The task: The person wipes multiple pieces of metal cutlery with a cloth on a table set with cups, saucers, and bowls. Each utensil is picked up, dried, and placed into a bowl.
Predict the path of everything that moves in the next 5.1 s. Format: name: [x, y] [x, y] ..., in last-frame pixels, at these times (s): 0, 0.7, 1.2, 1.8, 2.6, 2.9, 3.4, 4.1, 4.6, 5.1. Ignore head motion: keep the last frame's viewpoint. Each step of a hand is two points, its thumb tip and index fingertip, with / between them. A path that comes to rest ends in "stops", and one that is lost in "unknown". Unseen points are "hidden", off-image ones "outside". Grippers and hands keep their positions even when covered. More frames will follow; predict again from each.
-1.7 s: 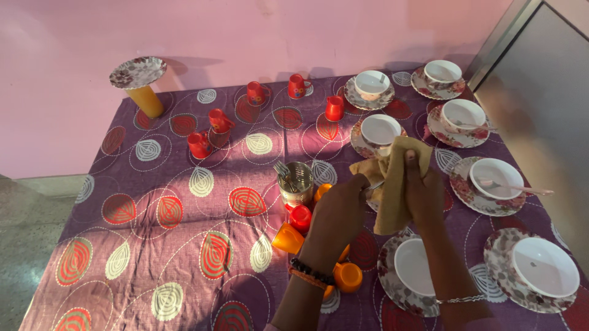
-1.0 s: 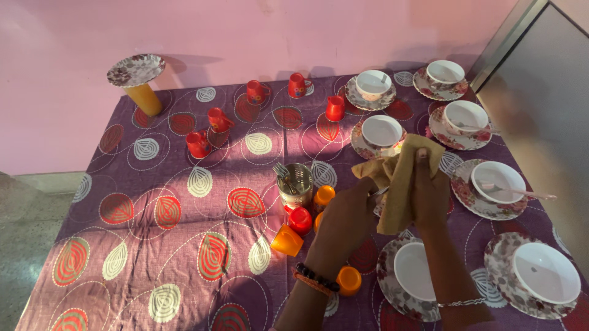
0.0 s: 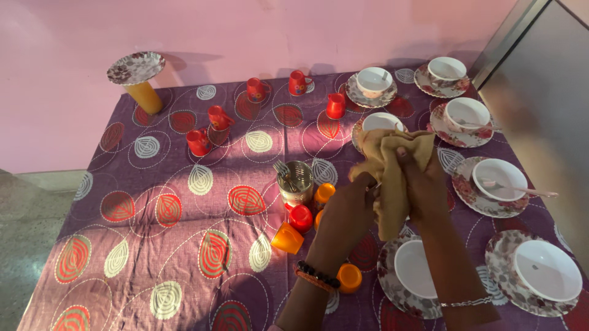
tan cloth: [392, 175] [417, 164] [397, 176] [395, 181] [393, 176] [392, 174] [402, 183] [375, 181] [351, 222] [370, 227]
large steel spoon: [382, 179] [381, 167] [374, 177] hidden hidden hidden [378, 186] [387, 164] [340, 167] [304, 152]
left hand: [374, 191]/[370, 186] [364, 179]/[365, 180] [366, 182]/[367, 173] [366, 178]/[369, 175] [378, 188]/[375, 182] [379, 195]/[374, 184] [366, 196]/[363, 184] [358, 182]/[362, 172] [333, 132]/[340, 130] [271, 108]/[290, 110]
right hand: [404, 147]/[407, 135] [451, 144]/[428, 135] [403, 146]/[408, 141] [391, 159]/[403, 143] [404, 151]/[398, 136] [404, 146]/[391, 145] [412, 145]/[405, 147] [391, 154]/[377, 154] [342, 180]/[331, 181] [358, 192]/[353, 191]

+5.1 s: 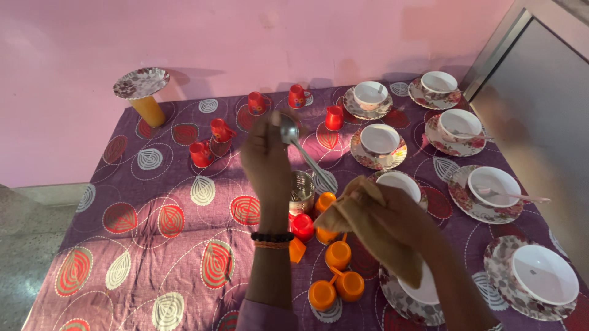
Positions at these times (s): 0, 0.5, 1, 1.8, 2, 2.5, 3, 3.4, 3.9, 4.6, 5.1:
tan cloth: [371, 230] [355, 214] [348, 228] [351, 239] [357, 235] [364, 175] [385, 178] [380, 187] [402, 182] [420, 194] [405, 205]
large steel spoon: [306, 157] [341, 159] [322, 171] [338, 161] [331, 159] hidden hidden hidden hidden [402, 187] [392, 187]
left hand: [275, 117]/[293, 118] [333, 147]/[343, 144] [312, 135]/[327, 134] [335, 150]/[357, 149] [332, 148]/[343, 152] [354, 174]/[353, 175] [373, 184]/[379, 175] [367, 193]/[374, 167] [387, 203]/[382, 198] [391, 192]/[394, 186] [383, 192]/[385, 187]
right hand: [358, 196]/[353, 196] [339, 175]/[337, 158] [328, 198]/[323, 187] [348, 198]/[333, 202] [359, 196]/[345, 200] [367, 161]/[371, 142] [408, 140]/[394, 148] [385, 160]/[384, 150] [426, 161]/[421, 158] [427, 166]/[428, 164] [410, 173]/[408, 169]

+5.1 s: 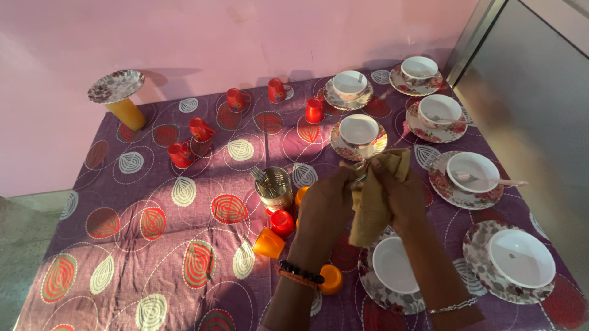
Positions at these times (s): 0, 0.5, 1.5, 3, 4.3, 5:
tan cloth: [375, 193] [375, 211] [542, 277] outside [322, 199] [290, 198]
large steel spoon: [358, 177] [361, 173] [474, 195] [564, 264] [525, 250] [525, 250]
left hand: [349, 182]/[352, 177] [348, 181]/[336, 159] [464, 167]/[464, 170] [534, 254]/[525, 239] [285, 184]/[276, 168] [258, 181]/[252, 164]
right hand: [378, 161]/[377, 157] [381, 176]/[373, 177] [516, 243]/[509, 236] outside [292, 176]/[297, 162] [260, 179]/[268, 166]

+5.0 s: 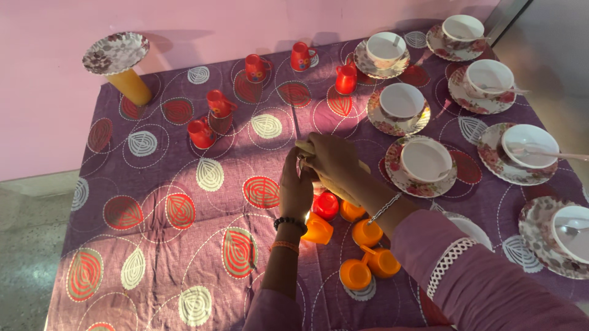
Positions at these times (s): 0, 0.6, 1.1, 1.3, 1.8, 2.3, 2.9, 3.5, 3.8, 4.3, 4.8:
tan cloth: [339, 182] [341, 178] [369, 170] [394, 167] [472, 126] [438, 155] [437, 153] [435, 152] [438, 149] [424, 155] [412, 162]
steel fork: hidden [309, 165] [348, 137] [367, 133] [383, 143] [396, 150] [412, 158] [405, 155] [421, 151] hidden hidden
left hand: [306, 165]/[298, 145] [312, 164]/[302, 143] [342, 160]/[345, 148] [361, 160]/[361, 144] [386, 155]/[396, 150] [406, 156]/[407, 142] [409, 166]/[410, 158] [407, 160]/[411, 145] [410, 170]/[415, 157] [392, 171]/[396, 157] [391, 169]/[393, 158]
right hand: [303, 161]/[312, 146] [319, 153]/[323, 139] [368, 130]/[368, 124] [394, 119]/[390, 111] [535, 77]/[520, 64] [447, 116]/[452, 72] [450, 111]/[446, 92] [440, 122]/[454, 86] [453, 109]/[461, 85] [433, 125]/[433, 96] [418, 126]/[418, 110]

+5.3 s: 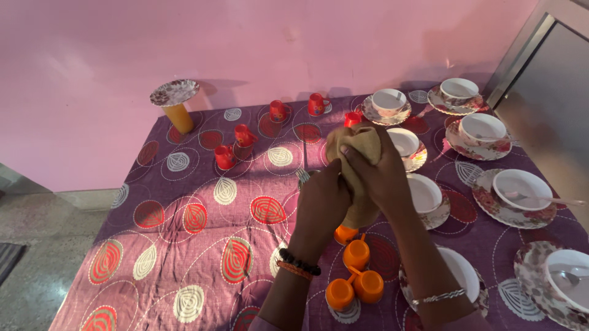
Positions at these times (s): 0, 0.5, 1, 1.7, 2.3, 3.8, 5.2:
tan cloth: [357, 170] [378, 168] [385, 168] [384, 159] [392, 161] [420, 159] [397, 161]
left hand: [343, 177]/[343, 171] [357, 178]/[362, 176] [365, 179]/[372, 180] [368, 168]/[371, 158] [380, 171]/[382, 164] [360, 174]/[370, 161] [369, 170]/[383, 150]
right hand: [347, 150]/[355, 135] [378, 136]/[378, 132] [393, 134]/[390, 132] [387, 136]/[399, 122] [398, 140]/[404, 132] [420, 141]/[440, 126] [402, 139]/[407, 125]

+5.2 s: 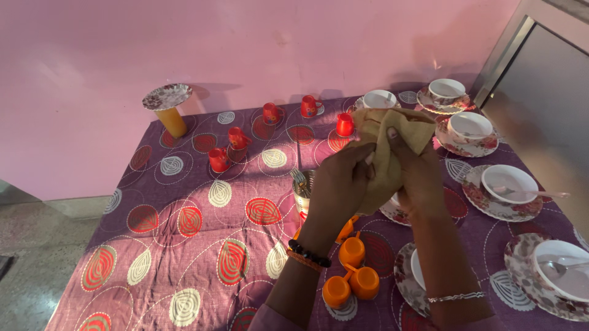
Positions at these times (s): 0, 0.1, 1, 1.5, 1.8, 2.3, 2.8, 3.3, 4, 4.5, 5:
tan cloth: [388, 154] [386, 154] [388, 156] [375, 156] [386, 159] [378, 156] [389, 161] [376, 163] [384, 165] [384, 165] [370, 163]
steel fork: [370, 159] [368, 158] [369, 160] [362, 161] [367, 162] [363, 163] [366, 169] [361, 166] [362, 164] [368, 167] [359, 167]
left hand: [362, 163]/[375, 143] [363, 163]/[375, 143] [362, 164]/[377, 150] [357, 164]/[368, 148] [358, 163]/[371, 155] [358, 163]/[368, 149] [357, 173]/[366, 165] [360, 167]/[364, 168] [352, 168]/[361, 154] [360, 171]/[368, 165] [356, 167]/[362, 156]
right hand: [393, 133]/[397, 121] [389, 135]/[392, 121] [390, 135]/[395, 122] [380, 139]/[383, 128] [391, 138]/[398, 124] [384, 140]/[390, 124] [397, 140]/[405, 129] [382, 144]/[384, 134] [393, 143]/[392, 135] [392, 144]/[393, 136] [379, 148]/[377, 140]

